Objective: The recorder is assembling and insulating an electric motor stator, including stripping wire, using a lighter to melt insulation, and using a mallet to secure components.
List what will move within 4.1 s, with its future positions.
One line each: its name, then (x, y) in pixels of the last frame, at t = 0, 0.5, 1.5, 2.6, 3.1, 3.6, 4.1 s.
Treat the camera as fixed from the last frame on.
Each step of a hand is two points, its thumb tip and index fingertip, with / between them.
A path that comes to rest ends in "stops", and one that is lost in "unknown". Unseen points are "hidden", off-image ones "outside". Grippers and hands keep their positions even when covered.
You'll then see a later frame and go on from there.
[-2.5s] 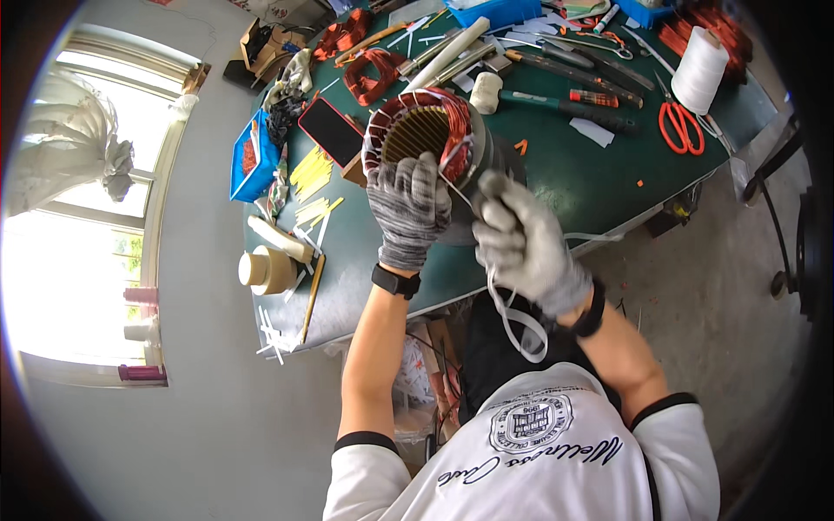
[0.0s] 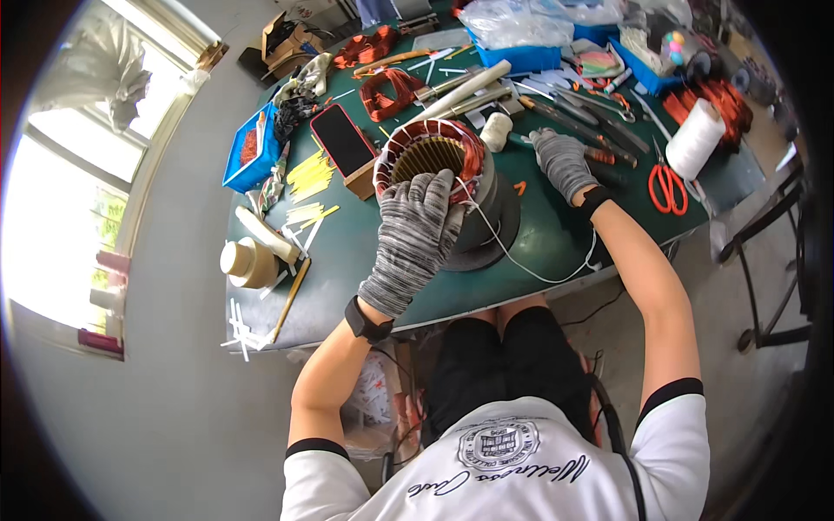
motor stator with copper windings: (440, 176) (415, 178) (436, 175) (440, 178) (438, 181) (444, 181) (448, 180)
white-headed mallet with green handle: (532, 143) (512, 156) (583, 152) stops
white lacing tape: (521, 264) (521, 264) (474, 258) (509, 190) (494, 203) (482, 258) (508, 243)
left hand: (455, 205)/(448, 172) (468, 207)/(457, 189) (454, 201)/(445, 159) (452, 207)/(442, 178) (453, 204)/(452, 168) (453, 206)/(404, 124) (464, 216)/(444, 165)
right hand: (537, 147)/(533, 132) (553, 176)/(519, 147) (484, 245)/(474, 247) (550, 181)/(532, 157) (510, 205)/(508, 159) (502, 267)/(483, 241) (528, 300)/(516, 285)

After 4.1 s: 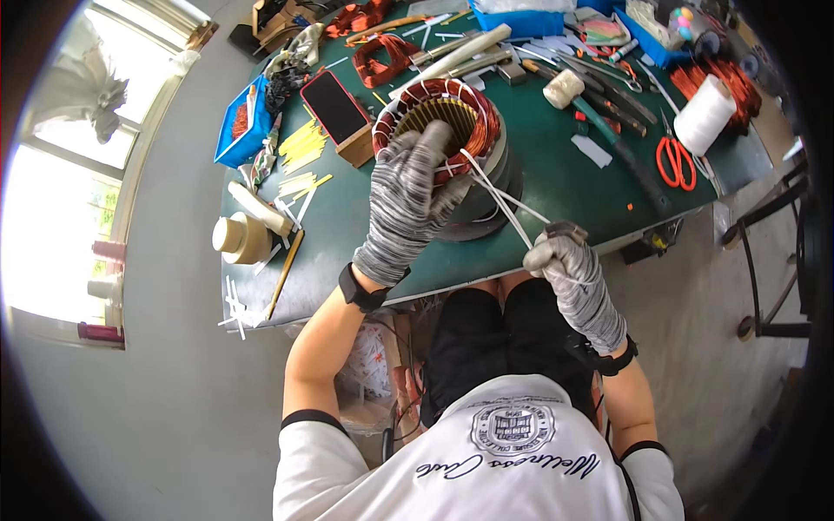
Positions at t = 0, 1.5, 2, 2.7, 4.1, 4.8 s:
white lacing tape: (511, 212) (522, 288) (542, 168) (500, 189) (480, 177) (497, 178)
left hand: (464, 184)/(441, 130) (451, 193)/(451, 178) (454, 178)/(440, 154) (450, 174)/(426, 116) (440, 174)/(447, 129) (438, 176)/(444, 137)
right hand: (532, 274)/(520, 257) (480, 155)/(469, 165) (510, 114)/(502, 111) (508, 186)/(502, 156) (487, 114)/(483, 105) (467, 129)/(465, 125)

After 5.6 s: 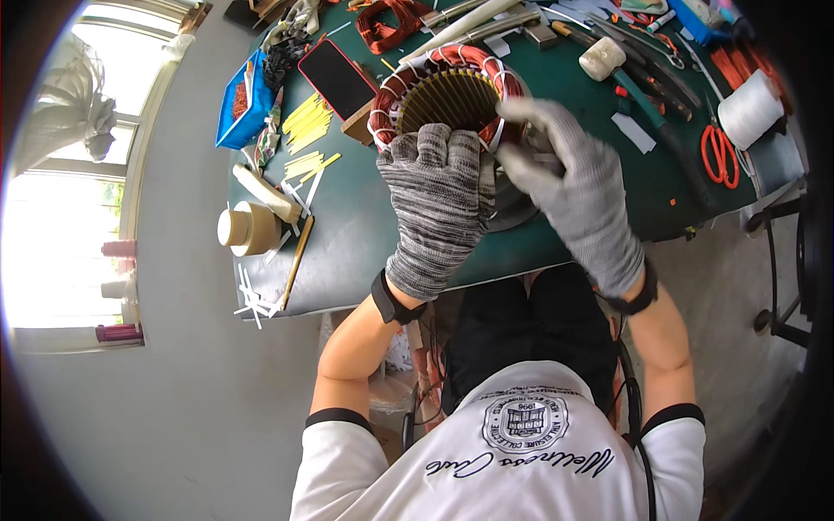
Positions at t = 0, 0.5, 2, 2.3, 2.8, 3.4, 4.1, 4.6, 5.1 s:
motor stator with copper windings: (453, 120) (455, 137) (452, 149) (452, 149) (437, 135) (453, 137) (450, 126) (457, 136) (463, 134)
white lacing tape: (499, 137) (513, 300) (530, 138) (496, 119) (578, 198) (502, 219) (480, 255) (550, 175) (516, 191)
left hand: (479, 159)/(466, 137) (485, 165)/(469, 140) (480, 152)/(396, 65) (489, 158)/(406, 73) (479, 164)/(450, 107) (473, 158)/(477, 97) (456, 155)/(454, 131) (464, 164)/(459, 126) (465, 166)/(429, 91)
right hand: (507, 153)/(510, 121) (549, 185)/(536, 186) (497, 212)/(477, 172) (468, 119)/(442, 79) (640, 238)/(636, 225) (520, 215)/(505, 204) (504, 180)/(488, 199) (584, 146)/(576, 106) (534, 180)/(546, 130)

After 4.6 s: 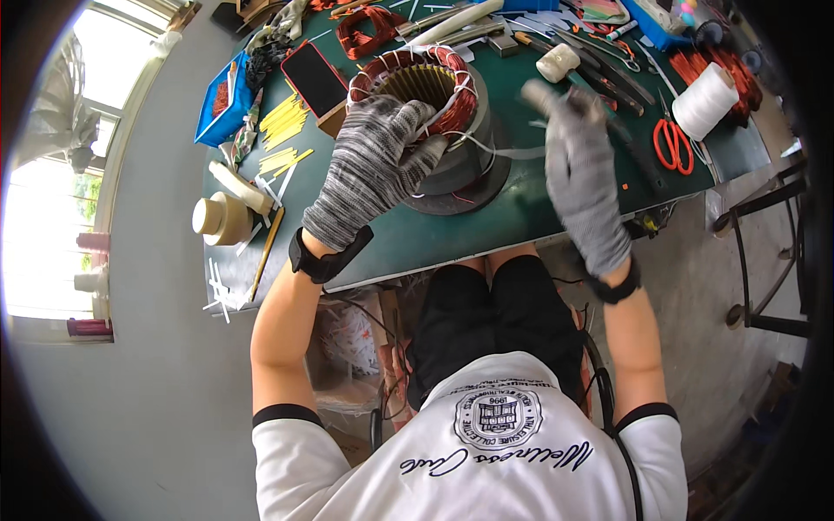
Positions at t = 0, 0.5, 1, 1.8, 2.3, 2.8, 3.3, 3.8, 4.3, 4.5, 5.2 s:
motor stator with copper windings: (426, 120) (431, 120) (416, 105) (421, 118) (423, 109) (423, 121) (422, 110) (431, 123) (424, 118) (419, 117) (434, 114)
white lacing tape: (508, 152) (478, 168) (442, 114) (463, 181) (474, 269) (505, 78) (462, 130) (441, 80) (469, 90) (499, 123) (515, 173)
left hand: (431, 145)/(428, 111) (432, 150)/(403, 83) (445, 147)/(393, 79) (427, 146)/(425, 97) (437, 152)/(426, 123) (431, 141)/(423, 121) (452, 145)/(438, 111) (444, 137)/(410, 62) (460, 136)/(414, 58) (455, 130)/(428, 102) (458, 141)/(449, 104)
right hand: (539, 127)/(531, 92) (494, 157)/(505, 115) (433, 151)/(425, 127) (462, 187)/(453, 176) (463, 125)/(476, 151) (542, 56)/(536, 40) (474, 140)/(465, 92) (440, 94)/(444, 63) (478, 53)/(469, 35) (631, 92)/(608, 80) (526, 101)/(516, 85)

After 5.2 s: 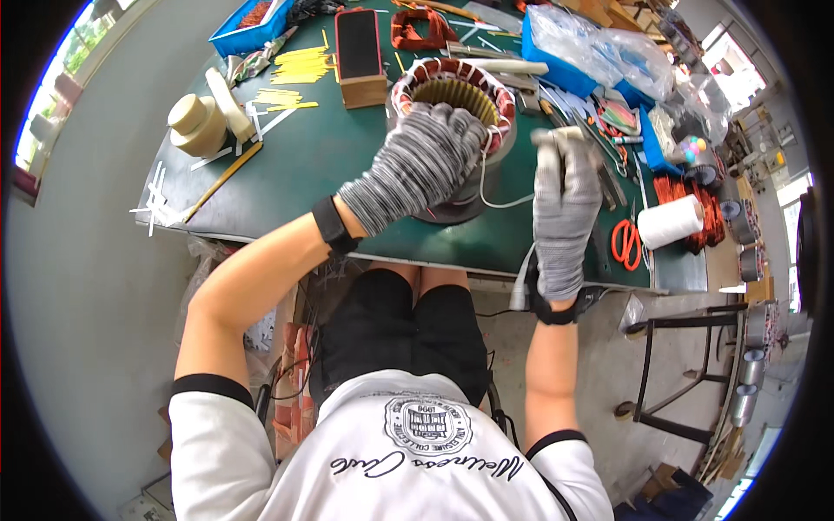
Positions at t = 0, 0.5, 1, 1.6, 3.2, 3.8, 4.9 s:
motor stator with copper windings: (452, 128) (447, 125) (434, 130) (446, 128) stops
white lacing tape: (508, 204) (483, 226) (454, 246) (521, 216) (473, 182) (471, 160) (471, 160)
left hand: (461, 159)/(469, 127) (453, 153)/(459, 123) (443, 153)/(445, 133) (454, 159)/(455, 130) stops
right hand: (545, 155)/(544, 140) (488, 228)/(454, 218) (494, 150)/(479, 122) (549, 174)/(547, 157) (501, 214)/(488, 201) (537, 181)/(525, 182) (477, 203)/(464, 194)

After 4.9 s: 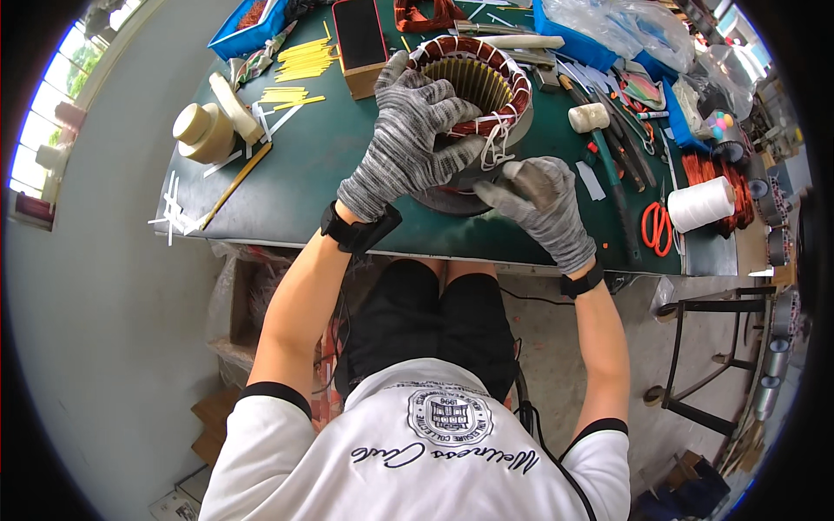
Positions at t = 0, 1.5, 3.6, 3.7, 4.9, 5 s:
motor stator with copper windings: (467, 112) (502, 122) (468, 133) stops
white lacing tape: (495, 146) (495, 146) (519, 196) stops
red lighter: (592, 152) (592, 152) hidden hidden hidden (527, 140)
left hand: (479, 150)/(476, 118) (467, 139)/(476, 114) (560, 150)/(565, 138) (560, 151)/(565, 139) (566, 145)/(574, 134) (575, 135)/(583, 124)
right hand: (506, 193)/(490, 184) (660, 333)/(664, 323) (513, 157)/(524, 128) (512, 156)/(524, 123) (516, 154)/(521, 137) (514, 153)/(523, 137)

